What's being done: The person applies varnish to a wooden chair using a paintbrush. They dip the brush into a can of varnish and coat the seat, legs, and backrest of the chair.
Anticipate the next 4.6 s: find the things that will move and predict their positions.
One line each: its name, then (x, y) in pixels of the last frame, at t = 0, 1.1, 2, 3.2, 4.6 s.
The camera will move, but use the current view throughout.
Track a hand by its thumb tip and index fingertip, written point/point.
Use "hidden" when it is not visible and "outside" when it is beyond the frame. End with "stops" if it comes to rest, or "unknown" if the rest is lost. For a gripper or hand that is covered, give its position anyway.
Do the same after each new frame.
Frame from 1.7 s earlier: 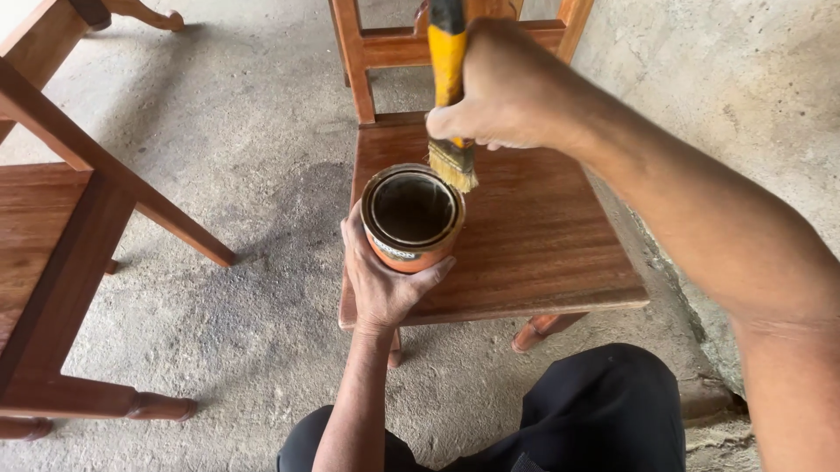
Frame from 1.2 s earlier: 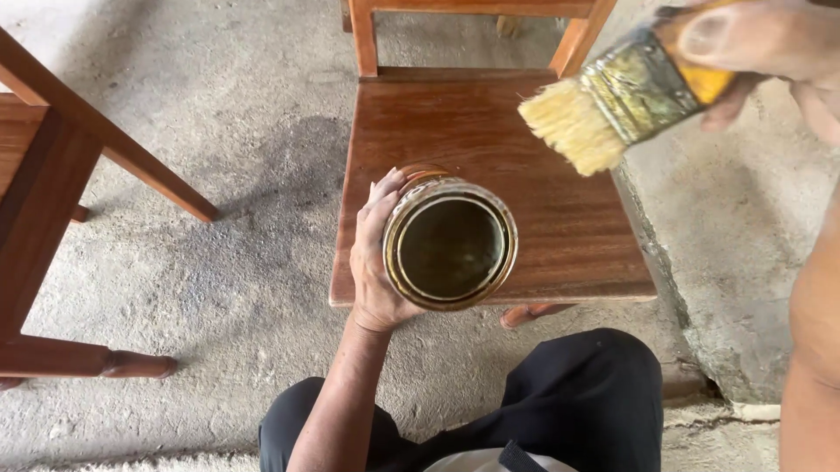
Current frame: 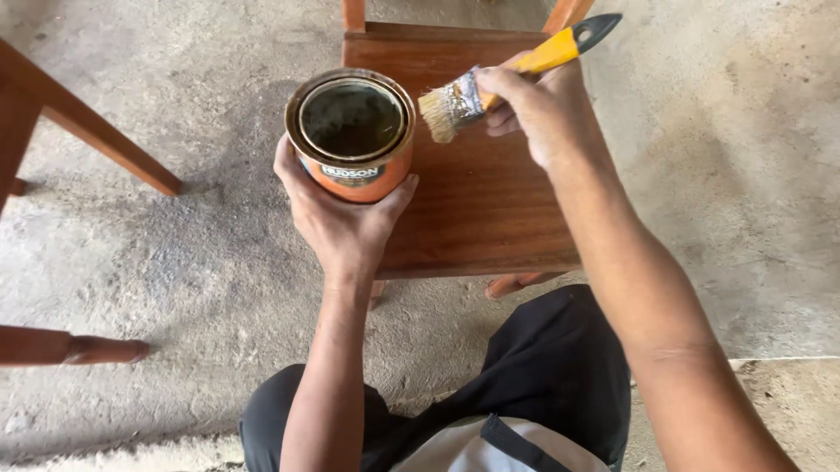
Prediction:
orange Hudson varnish can: (352, 136) (138, 230) (169, 223) (175, 216) (200, 245)
yellow-handled paintbrush: (514, 75) (410, 93) (461, 212) (419, 326) (628, 314)
left hand: (410, 176)/(292, 129) (226, 248)/(93, 243) (253, 253)/(115, 242) (250, 251)/(111, 248) (239, 246)/(186, 216)
right hand: (486, 73)/(489, 80) (386, 98)/(390, 104) (430, 211)/(429, 213) (400, 319)/(414, 313) (616, 300)/(623, 305)

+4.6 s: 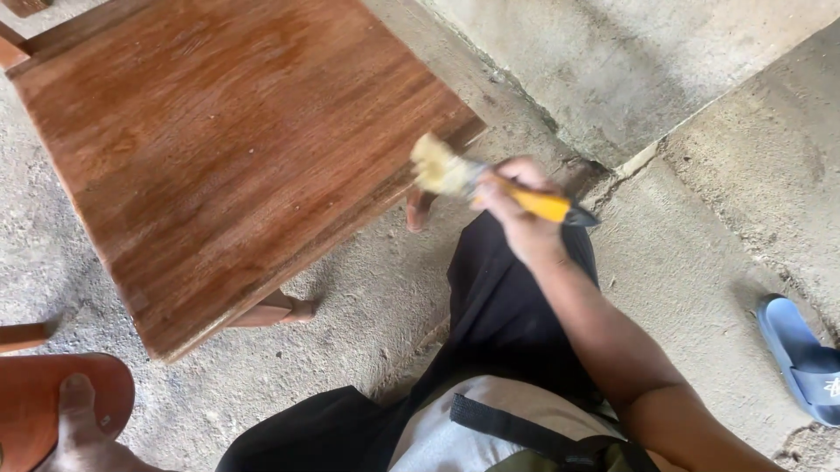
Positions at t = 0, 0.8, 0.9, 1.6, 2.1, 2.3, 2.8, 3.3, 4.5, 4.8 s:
orange Hudson varnish can: (46, 409) (47, 421) (55, 411) outside outside outside outside outside (62, 396) (42, 406)
yellow-handled paintbrush: (503, 190) (582, 96) (522, 108) (407, 349) (278, 342) (297, 327) (328, 296) (393, 258) (518, 214) (398, 283)
left hand: (91, 381)/(5, 393) (87, 384)/(27, 408) (100, 393)/(46, 407) (67, 407)/outside (45, 413)/outside (60, 396)/outside (72, 394)/outside (76, 394)/outside (94, 380)/(43, 390) (78, 393)/(22, 417)
right hand: (486, 184)/(495, 184) (541, 92)/(551, 85) (481, 110)/(499, 106) (382, 354)/(364, 349) (275, 347)/(270, 354) (286, 331)/(287, 338) (318, 298)/(316, 305) (381, 258)/(380, 267) (495, 206)/(514, 186) (389, 298)/(392, 269)

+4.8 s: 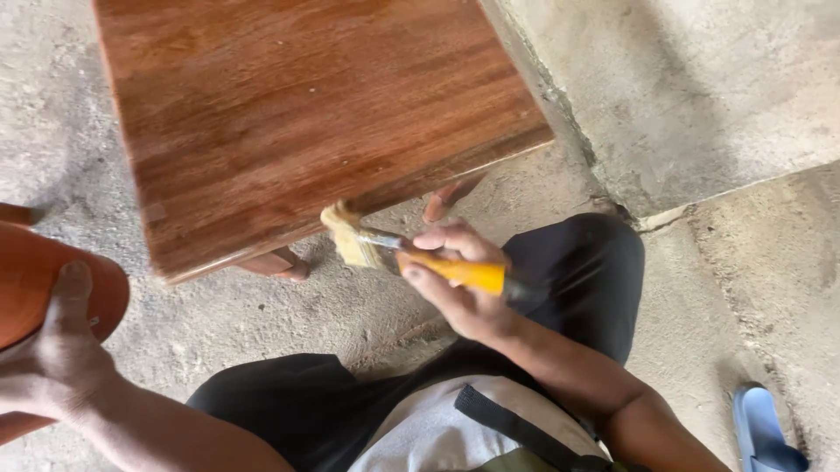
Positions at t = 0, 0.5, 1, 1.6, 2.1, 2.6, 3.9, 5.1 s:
orange Hudson varnish can: (39, 286) (2, 260) (10, 270) (60, 276) (60, 297) outside outside outside
yellow-handled paintbrush: (427, 260) (378, 231) (428, 212) (533, 189) (569, 183) (373, 249) (58, 218) (54, 389)
left hand: (79, 283)/(16, 291) (105, 266)/outside (101, 272)/outside (120, 274)/outside (113, 266)/(14, 299) (63, 266)/outside outside outside
right hand: (414, 272)/(425, 244) (393, 228)/(385, 226) (447, 207)/(437, 197) (552, 183)/(543, 183) (589, 189)/(580, 188) (382, 246)/(382, 243) (57, 241)/(67, 216) (55, 372)/(26, 369)

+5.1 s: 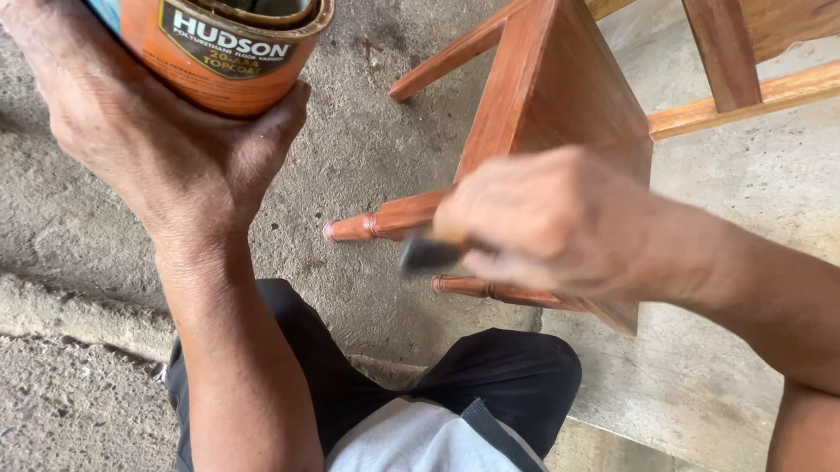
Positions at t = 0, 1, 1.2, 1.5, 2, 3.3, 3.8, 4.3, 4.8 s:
orange Hudson varnish can: (217, 39) (276, 14) (291, 15) (297, 25) (291, 20) (292, 2) (322, 2) outside outside
yellow-handled paintbrush: (433, 246) outside outside (511, 43) outside outside (657, 96) (627, 50) (673, 184)
left hand: (267, 112)/(61, 9) (324, 90)/outside (339, 94)/outside (341, 99)/outside (342, 95)/outside (354, 90)/outside (372, 95)/outside (402, 90)/outside (377, 85)/outside
right hand: (452, 239)/(445, 217) (594, 2)/outside outside (509, 68)/(511, 54) outside outside (630, 84)/(644, 81) (613, 47)/(600, 53) (649, 177)/(645, 184)

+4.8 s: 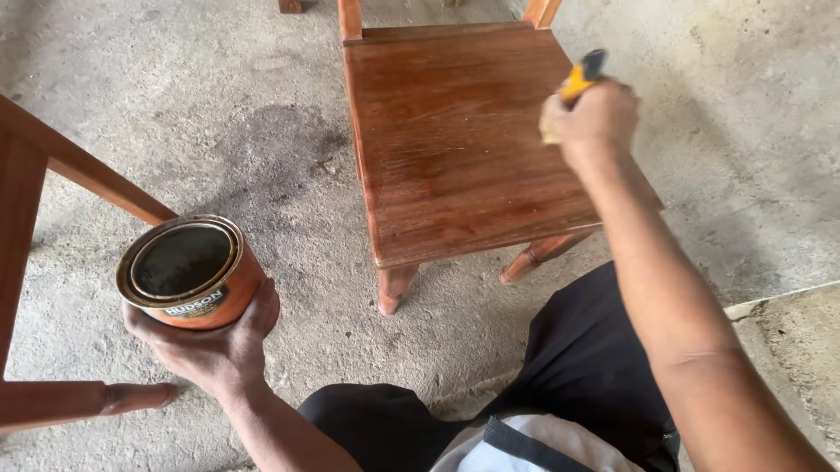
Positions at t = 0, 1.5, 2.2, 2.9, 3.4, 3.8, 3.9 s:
yellow-handled paintbrush: (572, 92) (430, 155) (542, 182) (506, 199) (459, 207) (444, 188) (395, 157)
left hand: (263, 287)/(141, 285) (264, 289)/(137, 284) (261, 287)/(128, 285) (260, 289)/(122, 288) (265, 287)/(128, 285) stops
right hand: (547, 105)/(550, 113) (409, 161)/(412, 159) (505, 189)/(510, 185) (474, 207)/(478, 198) (427, 223)/(431, 210) (418, 200)/(422, 188) (368, 173)/(368, 160)

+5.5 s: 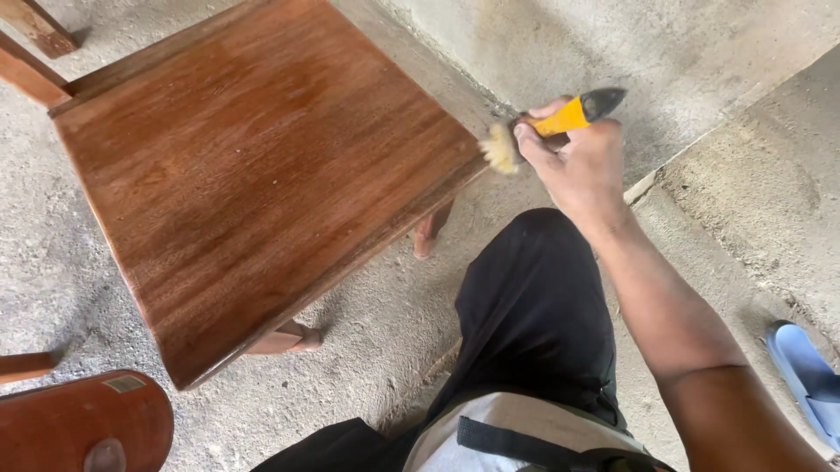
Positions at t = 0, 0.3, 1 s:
yellow-handled paintbrush: (549, 126) (429, 188) (570, 90)
right hand: (518, 130)/(528, 119) (412, 192)/(422, 207) (523, 101)/(515, 84)

